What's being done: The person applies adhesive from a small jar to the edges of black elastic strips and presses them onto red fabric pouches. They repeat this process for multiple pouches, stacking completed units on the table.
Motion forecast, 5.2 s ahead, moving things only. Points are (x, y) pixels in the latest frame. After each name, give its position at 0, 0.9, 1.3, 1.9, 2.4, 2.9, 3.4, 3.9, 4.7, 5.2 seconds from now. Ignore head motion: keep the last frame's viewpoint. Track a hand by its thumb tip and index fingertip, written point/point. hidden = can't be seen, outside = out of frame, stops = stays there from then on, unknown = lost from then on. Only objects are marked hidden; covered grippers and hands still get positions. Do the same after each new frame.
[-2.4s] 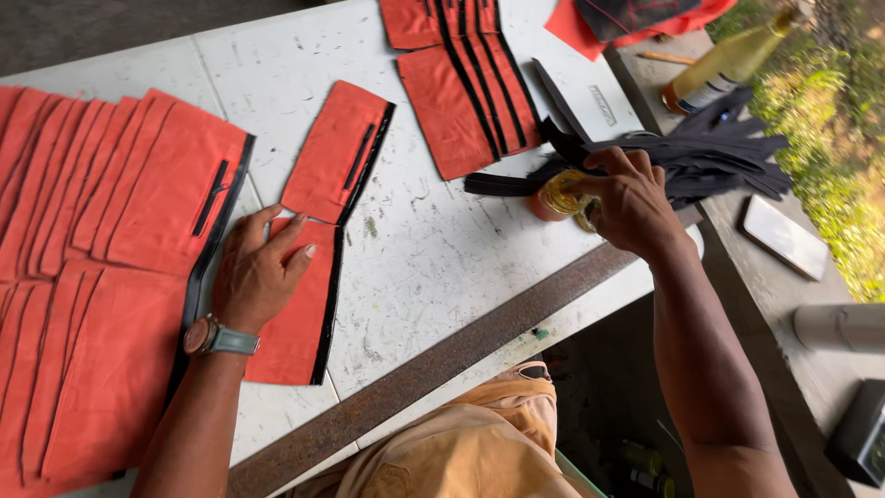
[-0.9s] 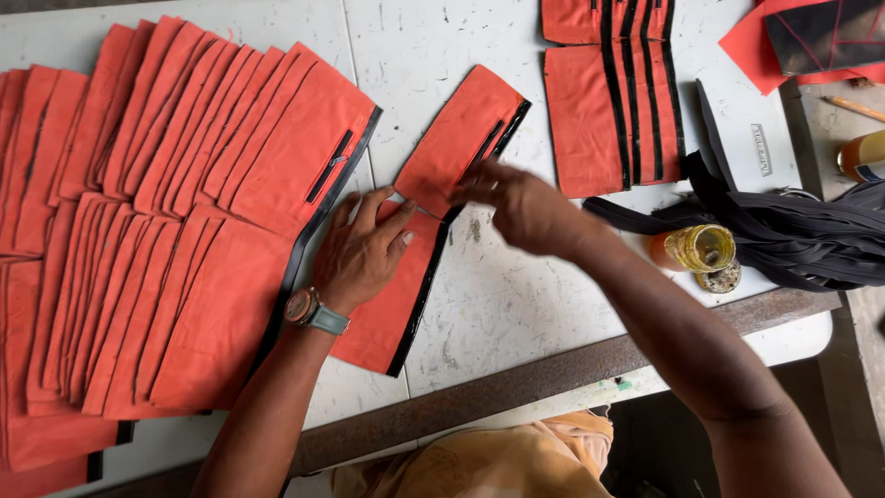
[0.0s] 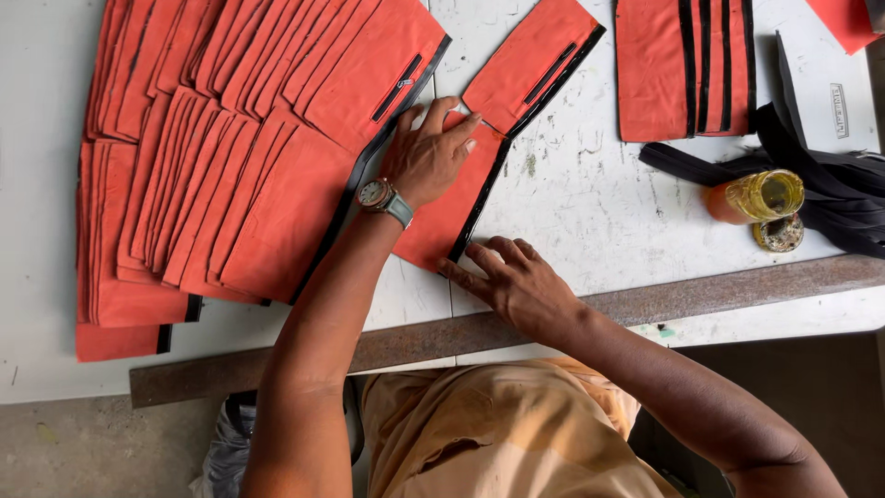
red fabric pouch with black trim: (484, 134) (480, 133) (487, 140) (515, 152) (606, 49) (617, 10) (653, 2) stops
red fabric pouch with black trim: (325, 142) (325, 142) (325, 142) (325, 142) (325, 142) (325, 142) (325, 142) (328, 129) (563, 232) (554, 231)
left hand: (469, 146)/(475, 117) (473, 149)/(476, 120) (471, 149)/(454, 116) (531, 55)/(506, 41) outside outside outside (378, 106)/(362, 117) (575, 220)/(588, 197) (542, 228)/(557, 198)
right hand: (484, 287)/(440, 258) (469, 294)/(431, 268) (490, 296)/(458, 266) (599, 258)/(647, 206) (700, 205)/(682, 165) (685, 211)/(684, 177) (708, 243)/(741, 206) (732, 229)/(754, 186) (818, 255)/(842, 199) (702, 275)/(706, 201)

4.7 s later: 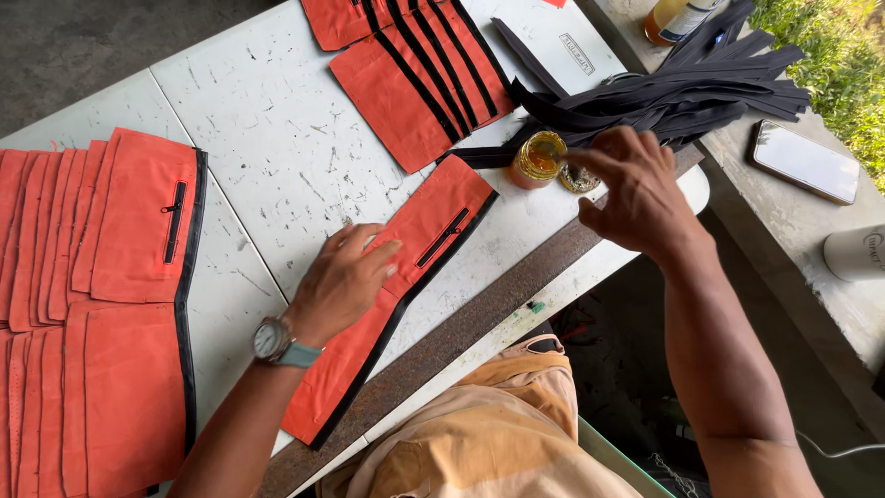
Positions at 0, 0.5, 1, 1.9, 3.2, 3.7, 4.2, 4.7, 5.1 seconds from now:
red fabric pouch with black trim: (383, 293) (385, 292) (385, 294) (380, 291) (295, 248) (292, 247) (291, 247) (290, 248) (284, 252)
left hand: (396, 273)/(397, 248) (377, 292)/(380, 258) (380, 293)/(381, 259) (377, 285)/(380, 254) (287, 274)/(273, 241) (281, 275)/(275, 246) (281, 274)/(275, 247) (281, 275)/(278, 248) (277, 281)/(272, 252)
right hand: (581, 209)/(565, 161) (520, 265)/(500, 197) (504, 278)/(485, 203) (430, 362)/(403, 309) (560, 180)/(553, 156) (358, 358)/(317, 278) (358, 423)/(298, 354) (336, 398)/(277, 383) (379, 356)/(350, 342)

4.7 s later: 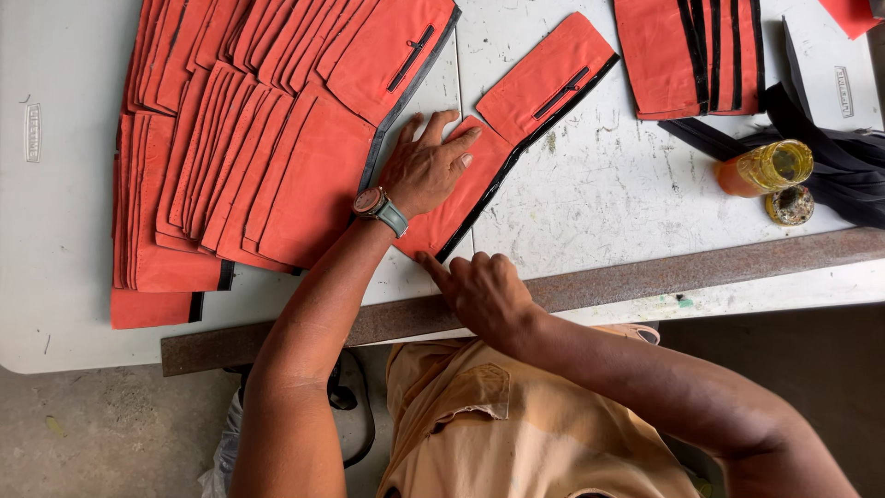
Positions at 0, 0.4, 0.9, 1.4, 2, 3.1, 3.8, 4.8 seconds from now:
red fabric pouch with black trim: (496, 137) (491, 139) (555, 138) (524, 147) (516, 156) (521, 179) outside outside
left hand: (469, 159)/(476, 132) (466, 161)/(473, 133) (459, 171)/(475, 146) (481, 153)/(497, 129) (475, 162)/(491, 145) (547, 161)/(562, 130) outside outside
right hand: (466, 290)/(425, 250) (540, 276)/(522, 249) (777, 200)/(782, 171) (565, 224)/(543, 166) (600, 193)/(586, 154) (649, 179)/(617, 154) (679, 202)/(723, 158) (665, 128)/(749, 66)

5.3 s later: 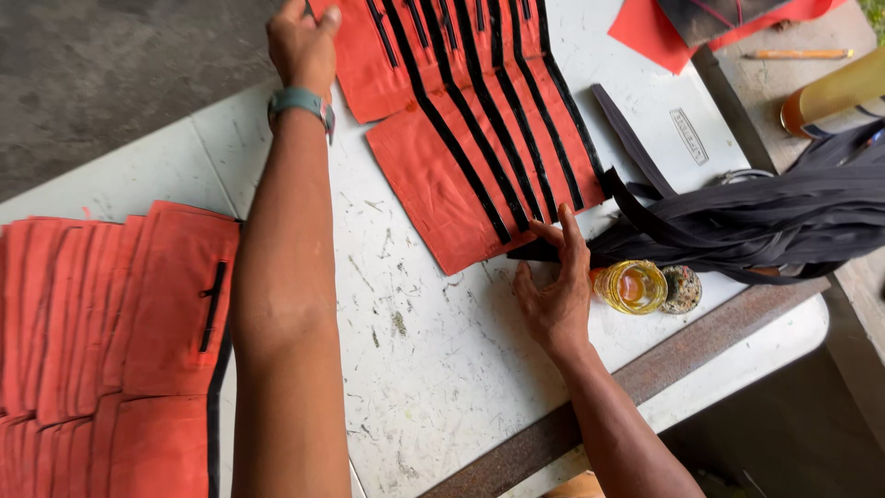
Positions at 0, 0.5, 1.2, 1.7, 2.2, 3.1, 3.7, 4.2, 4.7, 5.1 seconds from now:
red fabric pouch with black trim: (397, 118) (428, 248) stops
red fabric pouch with black trim: (166, 397) (255, 355) (321, 454) (426, 459) (429, 446) (416, 455) (361, 441) (362, 387) (354, 363) (356, 349)
left hand: (334, 13)/outside (336, 279)/(292, 228) (399, 421)/(384, 440) (498, 408)/(486, 397) (444, 384)/(448, 349) (441, 385)/(442, 347) (369, 388)/(362, 352) (358, 329)/(343, 297) (354, 344)/(344, 309) (357, 328)/(349, 293)
right hand: (524, 271)/(567, 208) (597, 370)/(612, 326) (655, 329)/(646, 285) (728, 363)/(720, 328) (591, 397)/(568, 302) (521, 487)/(481, 402) (691, 348)/(678, 300) (707, 338)/(672, 300) (548, 491)/(477, 408) (448, 406)/(394, 344)

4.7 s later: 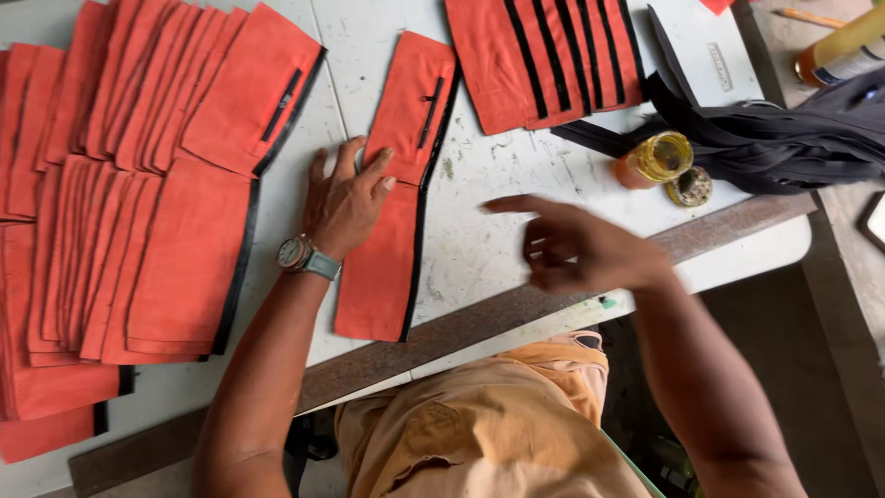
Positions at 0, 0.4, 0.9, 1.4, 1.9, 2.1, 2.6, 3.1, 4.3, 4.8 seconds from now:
red fabric pouch with black trim: (391, 187) (397, 175) (388, 179) (391, 176) (392, 176) (391, 177) (384, 182) (375, 193) (410, 239) (414, 239)
left hand: (390, 180)/(386, 151) (394, 170)/(391, 143) (393, 169)/(388, 144) (391, 168)/(387, 142) (394, 168)/(389, 143) (391, 169)/(388, 143) (385, 168)/(381, 143) (371, 185)/(380, 159) (409, 219)/(419, 197) (415, 222)/(418, 196)
right hand: (546, 279)/(499, 207) (465, 237)/(426, 184) (457, 315)/(404, 266) (438, 278)/(406, 261) (464, 231)/(420, 211) (454, 281)/(407, 257) (419, 340)/(378, 319) (619, 211)/(617, 182) (461, 294)/(431, 243) (459, 279)/(434, 239)

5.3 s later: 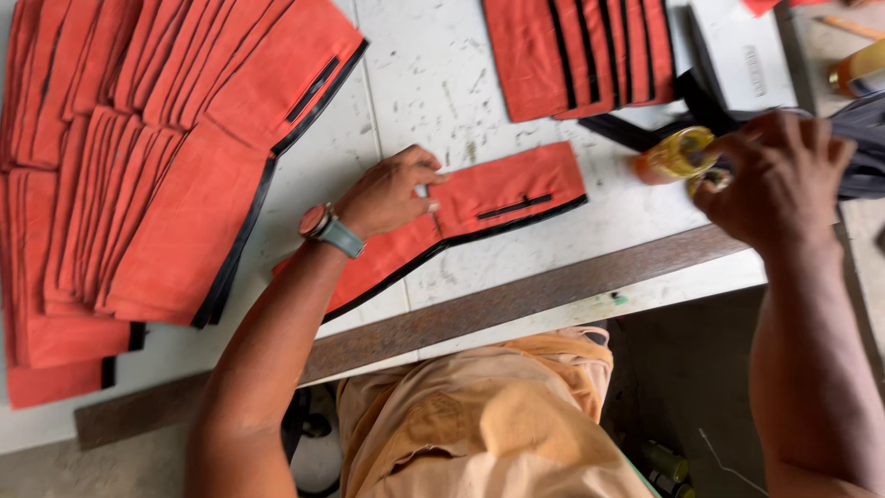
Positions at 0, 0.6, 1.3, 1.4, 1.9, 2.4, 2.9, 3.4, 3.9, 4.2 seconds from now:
red fabric pouch with black trim: (431, 221) (420, 222) (427, 227) (428, 230) (488, 156) outside outside outside stops
left hand: (432, 207)/(441, 184) (493, 200)/(504, 177) (497, 204)/(500, 157) (497, 204)/(498, 160) (473, 60)/(452, 51) outside outside (328, 83)/(304, 36) (315, 92)/(295, 68) (308, 67)/(290, 70)
right hand: (699, 189)/(711, 166) (605, 240)/(594, 169) (592, 229)/(581, 193) (592, 229)/(584, 193) (636, 253)/(662, 203) (620, 252)/(651, 202) (611, 243)/(635, 200) (683, 190)/(718, 138) (670, 186)/(668, 149) (707, 180)/(702, 147)

